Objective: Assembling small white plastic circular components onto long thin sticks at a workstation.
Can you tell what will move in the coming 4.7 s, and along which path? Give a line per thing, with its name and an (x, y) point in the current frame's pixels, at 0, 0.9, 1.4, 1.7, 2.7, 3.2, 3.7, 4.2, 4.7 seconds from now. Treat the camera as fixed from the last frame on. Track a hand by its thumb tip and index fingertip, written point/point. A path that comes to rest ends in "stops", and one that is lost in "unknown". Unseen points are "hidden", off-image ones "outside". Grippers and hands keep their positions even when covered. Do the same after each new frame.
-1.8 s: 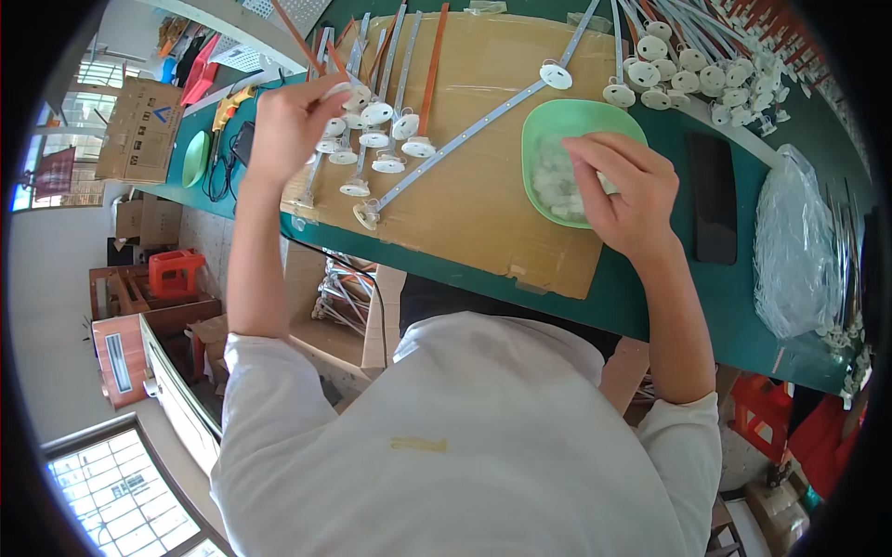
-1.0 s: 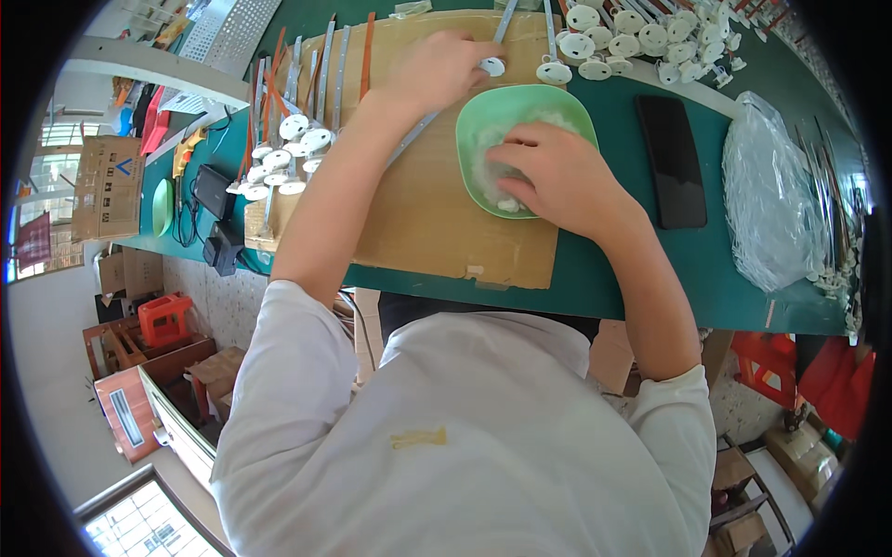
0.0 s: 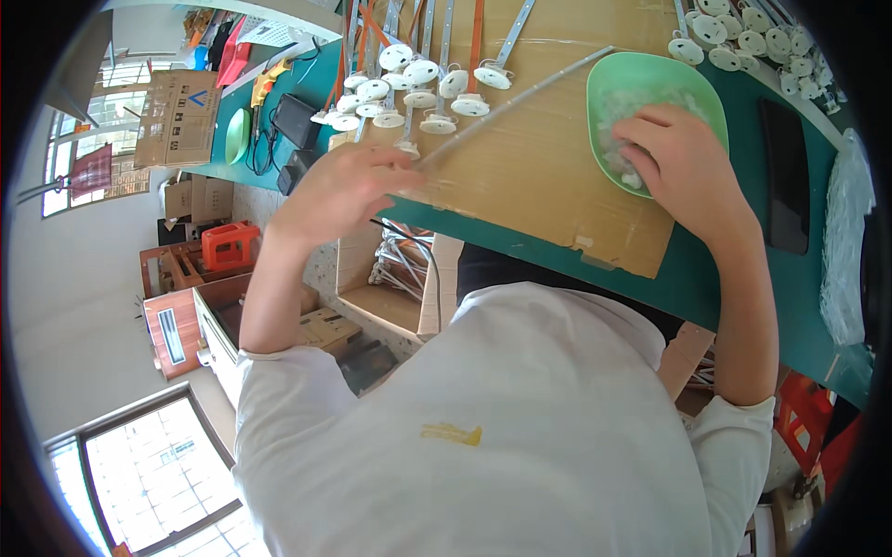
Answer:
long white LED strip with white disc: (495, 111) (323, 15) hidden hidden hidden hidden hidden hidden hidden
white LED strip with white disc: (493, 75) (493, 75) (493, 75) (501, 75) (650, 60) (652, 59) (653, 62) (657, 71) (662, 74)
left hand: (386, 203)/(417, 180) (335, 111)/(329, 85) (440, 81)/(441, 48) (494, 80)/(511, 59) (625, 65)/(641, 32) (637, 89)/(638, 45) (626, 92)/(636, 50) (640, 108)/(639, 62) (653, 101)/(655, 66)
right hand: (633, 147)/(628, 140) (632, 152)/(636, 142) (634, 140)/(624, 129) (631, 129)/(623, 112) (674, 84)/(678, 76) (673, 94)/(678, 90) (667, 99)/(671, 93) (671, 98)/(674, 90) (671, 100)/(664, 88)

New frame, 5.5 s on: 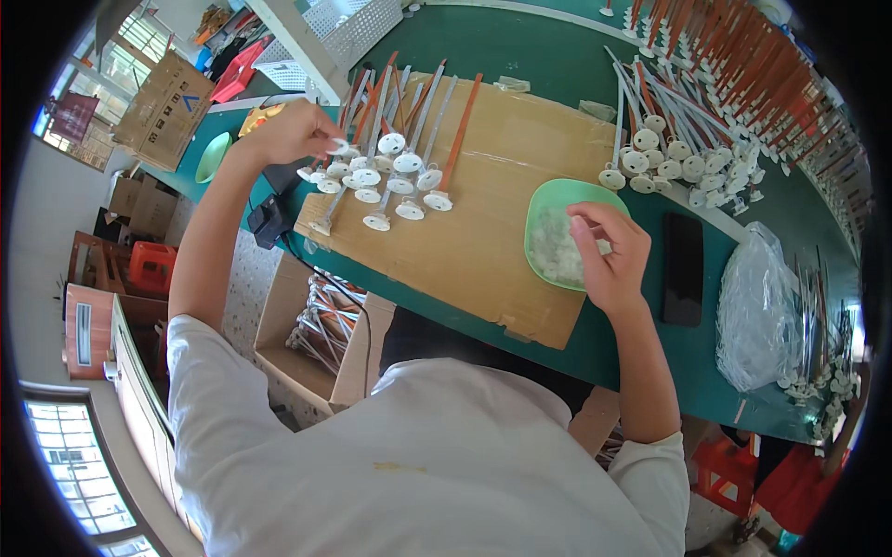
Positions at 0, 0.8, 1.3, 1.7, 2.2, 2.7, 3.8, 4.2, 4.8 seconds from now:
orange-backed LED strip with white disc: (612, 178) (606, 175) (562, 146) (567, 170) (565, 174) (592, 185) (594, 193) (592, 181) (558, 169)
left hand: (331, 147)/(340, 141) (604, 183)/(612, 176) (553, 147)/(558, 121) (551, 157)/(565, 144) (551, 158)/(568, 142) (569, 188)/(584, 160) (562, 197)/(573, 180) (571, 200)/(578, 174) (545, 177)/(549, 167)
right hand: (574, 220)/(574, 210) (553, 238)/(557, 230) (564, 233)/(563, 235) (573, 214)/(574, 203) (580, 213)/(581, 200) (596, 204)/(602, 200) (607, 209)/(610, 212) (598, 206)/(594, 196) (597, 202)/(593, 194)

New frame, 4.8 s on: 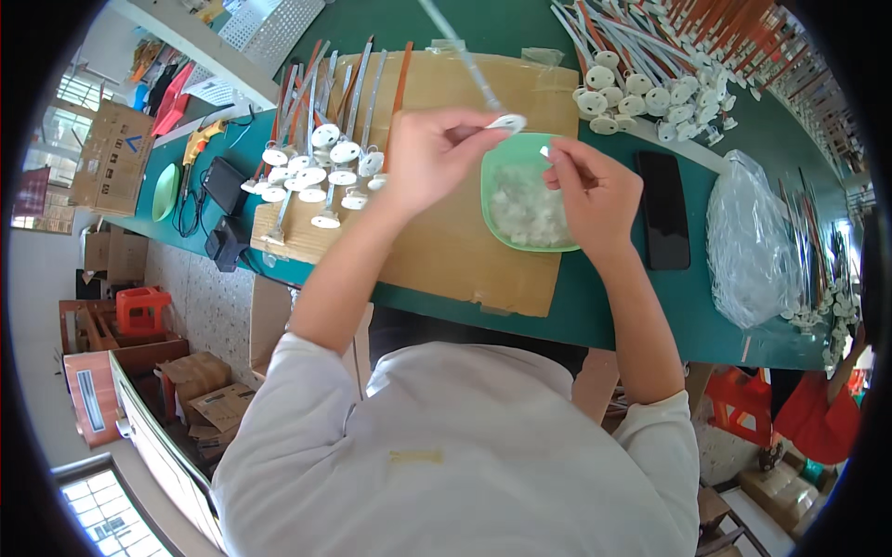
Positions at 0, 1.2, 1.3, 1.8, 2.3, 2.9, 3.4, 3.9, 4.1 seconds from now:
orange-backed LED strip with white disc: (506, 124) (423, 182) stops
orange strip with white disc: (592, 103) (544, 127) (546, 133) (546, 152) (545, 161) (541, 155) (517, 147) (487, 118) (482, 141)
left hand: (495, 136)/(497, 124) (539, 137)/(547, 107) (533, 140)/(544, 110) (522, 154)/(538, 130) (512, 156)/(540, 136) (513, 157)/(532, 142) (517, 147)/(528, 121) (490, 117)/(499, 107) (501, 142)/(495, 134)
right hand: (557, 152)/(551, 144) (576, 143)/(580, 136) (571, 147)/(575, 140) (559, 161)/(562, 153) (557, 168)/(562, 156) (562, 164)/(568, 156) (565, 165)/(566, 130) (673, 125)/(667, 136) (607, 133)/(618, 134)

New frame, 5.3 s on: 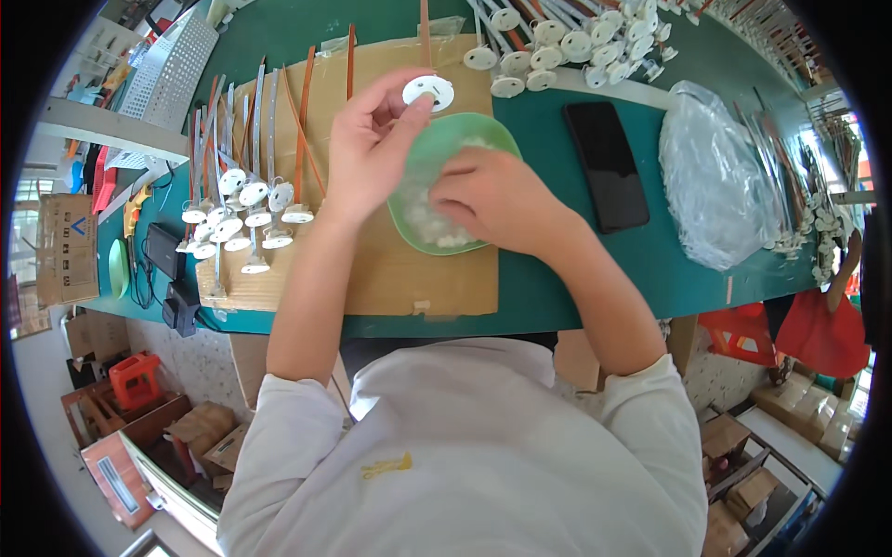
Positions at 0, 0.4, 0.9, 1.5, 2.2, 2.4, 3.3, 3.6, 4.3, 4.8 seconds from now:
orange strip with white disc: (428, 93) (423, 111) (432, 115) (444, 126) (455, 134) (448, 131) (476, 159) (477, 158) (486, 166) (426, 141)
left hand: (430, 104)/(432, 77) (427, 122)/(413, 85) (434, 126)/(435, 90) (450, 143)/(446, 108) (449, 151)/(458, 112) (454, 150)/(458, 110) (466, 182)/(485, 133) (471, 187)/(488, 135) (475, 195)/(492, 142) (421, 158)/(433, 121)
right hand: (445, 211)/(441, 202) (449, 179)/(447, 166) (451, 169)/(445, 156) (480, 131)/(479, 113) (482, 142)/(469, 135) (474, 145)/(462, 133) (483, 146)/(488, 139) (487, 143)/(492, 136) (487, 166)/(487, 164) (478, 153)/(469, 143)

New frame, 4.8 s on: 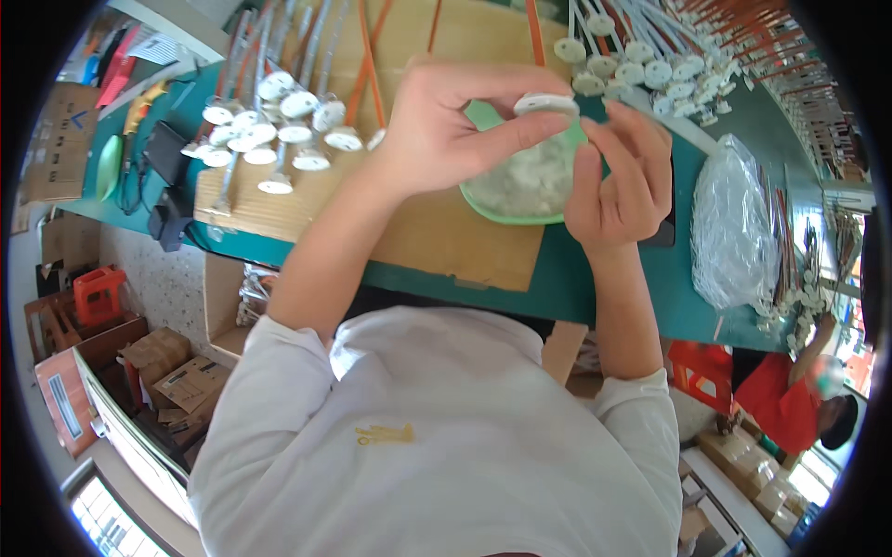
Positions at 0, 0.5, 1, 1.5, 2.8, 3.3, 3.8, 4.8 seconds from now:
orange strip with white disc: (545, 104) (354, 114) hidden hidden hidden hidden hidden hidden
white LED strip with white disc: hidden hidden (601, 25) outside (541, 93) (550, 89) (568, 101) (571, 116)
left hand: (533, 117)/(560, 90) (359, 126)/(366, 112) (591, 30)/(593, 6) (579, 4)/outside (523, 100)/(535, 60) (515, 91)/(530, 54) (519, 104)/(539, 66) (518, 140)/(532, 88)
right hand: (584, 134)/(586, 123) (529, 148)/(538, 145) (504, 170)/(511, 153) (504, 179)/(502, 176) (574, 125)/(572, 95) (583, 118)/(585, 100) (561, 129)/(563, 117) (559, 140)/(574, 133)

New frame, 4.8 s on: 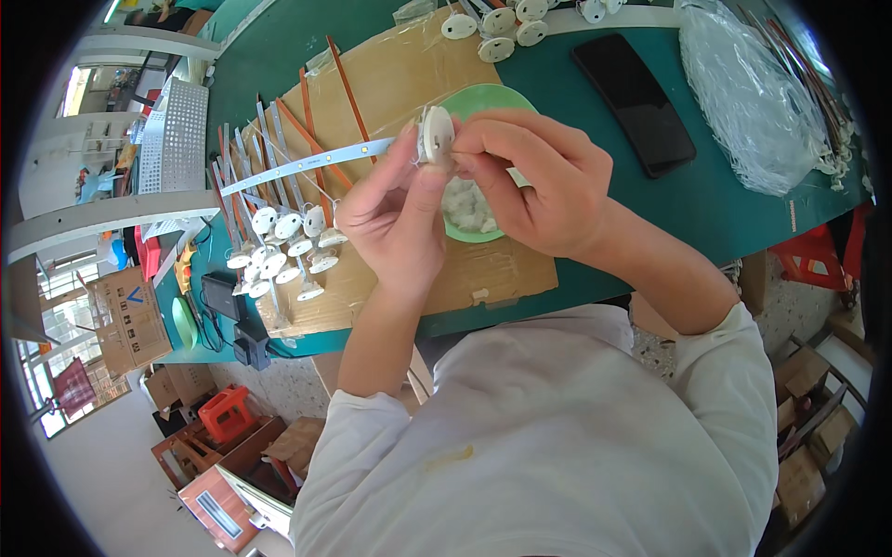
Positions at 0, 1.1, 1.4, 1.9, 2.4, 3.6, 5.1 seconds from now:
white LED strip with white disc: (436, 135) (285, 228) (262, 226) (262, 226) (262, 226) hidden hidden
white LED strip with white disc: (459, 26) (459, 26) (459, 26) (485, 16) (367, 103) (381, 155) (397, 150)
left hand: (430, 178)/(408, 122) (300, 239)/(299, 198) (443, 43)/(438, 2) (491, 23)/(486, 8) (369, 106)/(363, 75) (367, 169)/(372, 134) (379, 173)/(368, 132)
right hand: (463, 151)/(463, 140) (457, 174)/(454, 170) (460, 176)/(459, 171) (470, 182)/(468, 171) (460, 180)/(461, 179) (435, 175)/(434, 160) (441, 178)/(444, 167)

